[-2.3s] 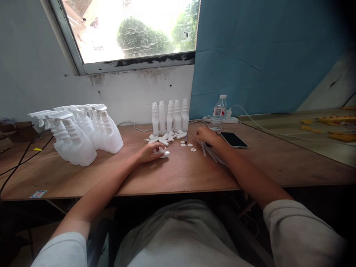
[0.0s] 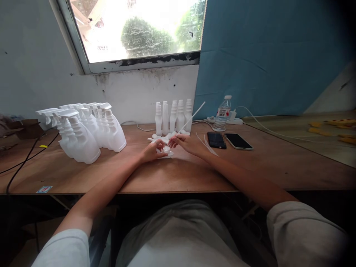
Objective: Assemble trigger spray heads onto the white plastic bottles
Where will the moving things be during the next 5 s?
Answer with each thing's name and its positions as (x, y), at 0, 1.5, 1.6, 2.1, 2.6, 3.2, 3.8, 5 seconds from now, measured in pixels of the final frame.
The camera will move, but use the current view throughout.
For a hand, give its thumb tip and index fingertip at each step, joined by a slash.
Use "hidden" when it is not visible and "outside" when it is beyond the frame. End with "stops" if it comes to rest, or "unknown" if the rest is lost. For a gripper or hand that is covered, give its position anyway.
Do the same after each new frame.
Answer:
white trigger spray head: (166, 153) (162, 154) (161, 154) (166, 148) (213, 126) (215, 126) (193, 136) (200, 98)
thin white dip tube: (189, 120) (160, 123) (160, 122) (159, 115) (182, 116) (183, 118) (183, 130) hidden
white plastic bottle: (159, 119) (159, 119) (159, 119) (156, 118) (148, 123) (147, 125) (159, 124) (179, 131)
left hand: (168, 155)/(163, 148) (156, 134)/(157, 139) (157, 129)/(155, 130) (154, 129)/(151, 127) (141, 132)/(140, 129) (139, 134)/(138, 130) (150, 129)/(151, 123) (171, 136)/(166, 133)
right hand: (173, 138)/(170, 145) (164, 153)/(163, 151) (164, 155)/(163, 151) (169, 147)/(170, 141) (207, 119)/(205, 119) (210, 119)/(208, 120) (188, 129)/(188, 130) (199, 105)/(193, 106)

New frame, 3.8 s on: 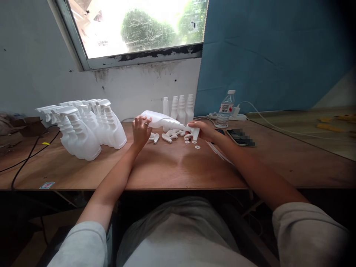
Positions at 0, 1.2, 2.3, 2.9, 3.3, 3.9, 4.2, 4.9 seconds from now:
white trigger spray head: (194, 133) (201, 93) (173, 100) (173, 101) (173, 101) (173, 101) (172, 100) (175, 101)
white plastic bottle: (159, 120) (179, 127) (172, 135) (171, 137) (170, 137) (171, 137) (171, 137) (174, 139)
left hand: (149, 126)/(151, 120) (171, 133)/(166, 130) (171, 99)/(163, 98) (171, 102)/(162, 100) (171, 102)/(162, 100) (172, 101)/(164, 100) (170, 103)/(166, 98) (178, 143)/(174, 134)
right hand: (188, 126)/(188, 127) (199, 100)/(194, 101) (174, 108)/(172, 111) (170, 110)/(170, 110) (174, 109)/(172, 111) (168, 109)/(171, 112) (169, 109)/(171, 112) (167, 113)/(172, 113)

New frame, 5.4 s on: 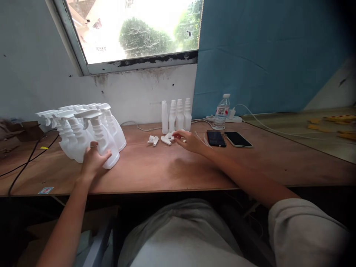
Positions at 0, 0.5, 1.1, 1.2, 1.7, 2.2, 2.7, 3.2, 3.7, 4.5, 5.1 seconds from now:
white trigger spray head: (92, 115) (79, 115) stops
white plastic bottle: (104, 146) (94, 144) stops
white trigger spray head: (153, 140) (153, 140) (153, 140) (153, 140) (154, 139) (159, 144) (167, 149) (168, 149) (167, 149) (164, 149) (167, 148)
small white ring washer: hidden hidden (186, 144) (186, 144) (186, 144) (176, 142) (168, 142) hidden hidden hidden hidden
left hand: (111, 152)/(99, 145) (101, 150)/(87, 142) (113, 147)/(106, 142) (122, 142)/(118, 138) (156, 140)/(151, 141) (158, 147)/(157, 142) (165, 152)/(166, 143) (164, 153)/(169, 146) (169, 150)/(167, 147) (169, 151)/(166, 142) (168, 150)/(169, 146)
right hand: (175, 139)/(173, 138) (180, 139)/(177, 139) (191, 135)/(189, 136) (191, 137)/(188, 138) (187, 144)/(185, 143) (177, 143)/(175, 144) (173, 144)/(167, 144) (174, 146)/(171, 146) (172, 147)/(170, 148) (170, 150)/(164, 149) (202, 141)/(204, 140)

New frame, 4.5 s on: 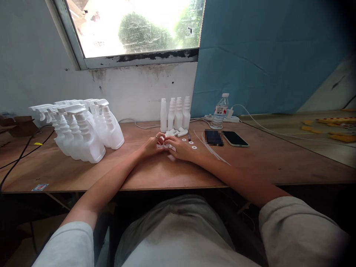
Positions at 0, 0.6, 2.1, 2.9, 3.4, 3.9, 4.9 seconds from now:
thin white dip tube: hidden (206, 145) (186, 125) (187, 119) (185, 120) (185, 120) (178, 124)
right hand: (169, 148)/(163, 147) (201, 140)/(203, 139) (174, 142)/(176, 143) (171, 141)/(172, 143) (170, 143)/(172, 145) (170, 142)/(172, 145) (169, 146)/(168, 148)

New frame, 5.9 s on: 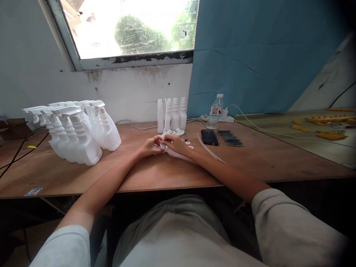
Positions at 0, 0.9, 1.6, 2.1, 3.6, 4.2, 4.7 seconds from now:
thin pen-like tool: (186, 137) (179, 132) (173, 133) (172, 135) (175, 133) (186, 122) hidden
left hand: (163, 150)/(163, 142) (166, 153)/(170, 147) (167, 152)/(169, 146) (166, 151)/(167, 145) (166, 151)/(167, 146) (166, 151)/(167, 146) (166, 148)/(163, 141)
right hand: (163, 141)/(166, 143) (184, 124)/(185, 122) (172, 133)/(176, 132) (169, 139)/(173, 136) (172, 133)/(176, 132) (184, 123)/(185, 122) (191, 136)/(193, 137)

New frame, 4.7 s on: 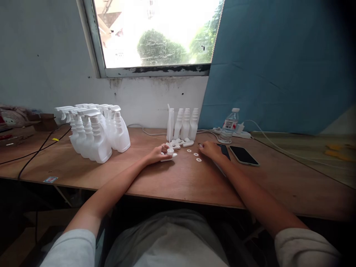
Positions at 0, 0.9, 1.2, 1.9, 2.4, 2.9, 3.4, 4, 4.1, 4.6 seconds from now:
white trigger spray head: (170, 153) (162, 139) (152, 131) (163, 109) (163, 91) (177, 101) (275, 39) (286, 43) (286, 42) (179, 96)
thin white dip tube: (170, 126) (144, 117) (135, 124) (129, 90) (147, 92) (170, 93) (198, 95) (202, 99) (202, 99) (175, 115)
white plastic bottle: (171, 125) (169, 123) (165, 127) (170, 145) stops
left hand: (172, 157)/(171, 150) (164, 142)/(160, 137) (156, 133)/(151, 131) (163, 105)/(159, 104) (161, 82)/(167, 91) (174, 82)/(178, 97) (169, 130)/(170, 126) (172, 137)/(173, 133) stops
right hand: (200, 148)/(203, 149) (165, 121)/(172, 116) (168, 121)/(172, 117) (174, 141)/(174, 135) (181, 130)/(181, 123) (175, 110)/(174, 94) (256, 55)/(255, 52) (274, 51)/(262, 51) (274, 51)/(262, 52) (175, 101)/(178, 99)

